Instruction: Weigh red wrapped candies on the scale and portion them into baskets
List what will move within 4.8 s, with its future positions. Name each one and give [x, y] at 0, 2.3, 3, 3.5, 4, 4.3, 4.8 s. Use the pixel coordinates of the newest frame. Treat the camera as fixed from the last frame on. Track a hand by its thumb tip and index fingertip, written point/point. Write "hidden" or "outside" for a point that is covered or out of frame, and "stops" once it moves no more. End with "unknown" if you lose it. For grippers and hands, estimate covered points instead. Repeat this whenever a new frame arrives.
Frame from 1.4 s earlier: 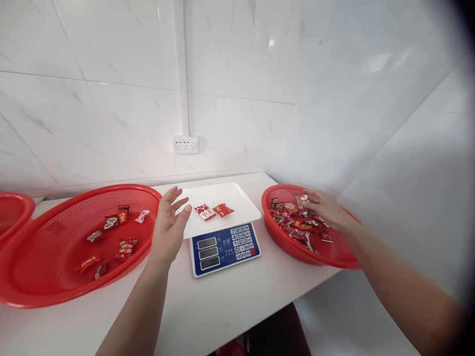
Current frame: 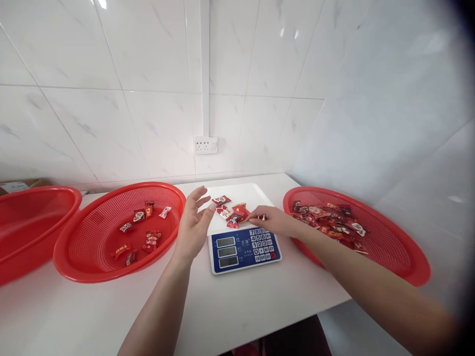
bunch of red and white candies: hidden hidden hidden [331, 214] [331, 207] [319, 196] [246, 204]
left hand: [212, 203]/[205, 188] [205, 202]/[197, 186] [211, 204]/[204, 189] [212, 204]/[205, 189] [212, 205]/[205, 189] [217, 206]/[213, 194] [219, 208]/[219, 203]
right hand: [249, 219]/[246, 222] [338, 237]/[321, 234] unknown

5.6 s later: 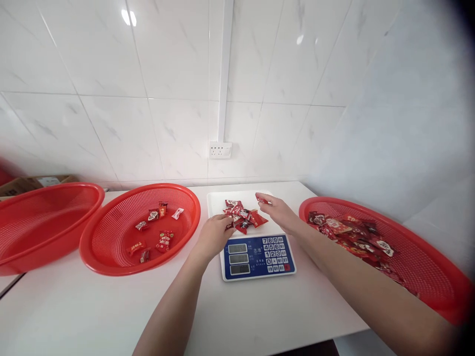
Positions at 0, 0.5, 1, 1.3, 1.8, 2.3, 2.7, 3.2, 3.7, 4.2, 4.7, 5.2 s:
red plastic basket: [45, 223] [45, 223] [45, 223] [45, 223] [45, 223] [45, 223] [45, 223] [45, 223] [45, 223] [45, 223] [95, 211] [149, 221]
small red wrapped candy: [262, 201] [270, 219] [270, 219] [270, 219] [275, 224] [293, 215] [386, 257] [392, 263] [374, 278] hidden hidden hidden
left hand: [234, 227]/[239, 226] [226, 209]/[225, 198] [157, 214]/[156, 196] [172, 215]/[169, 194] [170, 215]/[169, 193] [176, 215]/[176, 193] [169, 215]/[173, 196] [172, 217]/[179, 195] [186, 212]/[182, 191] [135, 267]/[135, 253] [115, 224]/[103, 220] [194, 231]/[187, 216]
right hand: [259, 204]/[253, 192] [281, 223]/[271, 211] [348, 247]/[343, 241] [303, 231]/[295, 225] [282, 221]/[274, 216] [295, 219]/[288, 214] [377, 258]/[374, 249] [388, 266]/[385, 255] [354, 262]/[345, 251] [279, 295]/[273, 296] stops

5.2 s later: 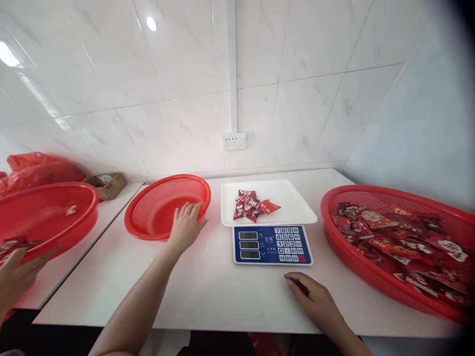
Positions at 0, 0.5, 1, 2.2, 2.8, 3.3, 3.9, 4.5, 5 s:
red plastic basket: [168, 207] [169, 194] stops
red and white wrapped candy: hidden hidden [243, 201] [170, 207] stops
bunch of red and white candies: [250, 205] [250, 205] [250, 205] [260, 211] [182, 198] stops
left hand: [206, 217]/[201, 204] [247, 212]/[253, 200] [244, 207]/[247, 197] [262, 218]/[261, 204] [244, 198]/[236, 184] [269, 205]/[269, 197] [206, 214]/[203, 200] [209, 197]/[204, 183] [221, 196]/[223, 188]
right hand: [288, 279]/[284, 279] [289, 280]/[285, 279] [289, 280]/[284, 279] [289, 280]/[284, 279] [288, 279]/[282, 278] [289, 280]/[283, 279] [289, 280]/[284, 279] [350, 243]/[338, 237] [388, 248]/[398, 224]

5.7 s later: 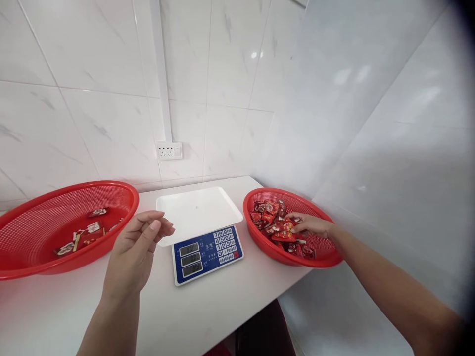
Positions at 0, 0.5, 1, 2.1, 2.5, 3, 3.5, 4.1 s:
large red and gold snack packet: [284, 233] [283, 224] [276, 211] [209, 212] stops
bunch of small red candies: hidden hidden hidden hidden [278, 212] [289, 210] [279, 198] [185, 224]
left hand: [158, 222]/[160, 215] [157, 221]/[159, 214] [152, 223]/[155, 218] [156, 226]/[159, 219] [156, 227]/[160, 219] [157, 226]/[160, 219] [154, 228]/[158, 221] [147, 228]/[153, 222]
right hand: [290, 230]/[284, 220] [293, 222]/[280, 208] [283, 208]/[270, 197] [272, 241]/[264, 221] [285, 224]/[277, 217] [290, 215]/[284, 207] [277, 204]/[275, 196] [205, 210]/[206, 194]

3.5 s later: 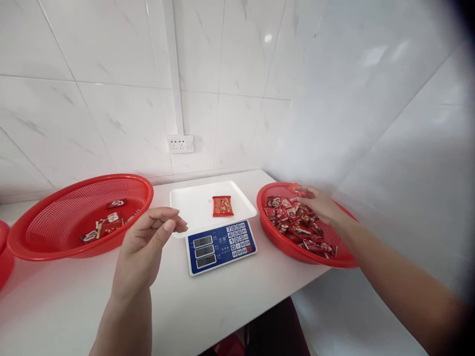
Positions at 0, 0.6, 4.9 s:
bunch of small red candies: [300, 192] [205, 215] [205, 215]
right hand: [294, 198]/[291, 190] [218, 203]/[219, 187] [308, 204]/[305, 203]

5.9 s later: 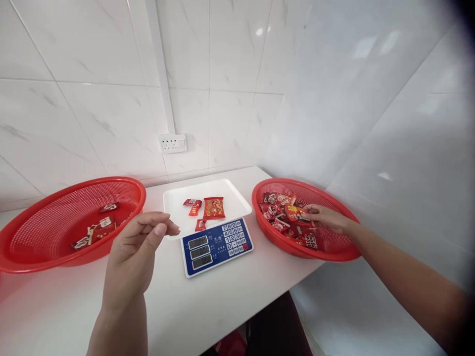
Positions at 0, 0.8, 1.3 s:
left hand: [163, 223]/[166, 217] [167, 223]/[170, 217] [153, 224]/[159, 218]
right hand: [300, 210]/[300, 211] [288, 203]/[286, 206] [293, 202]/[295, 203]

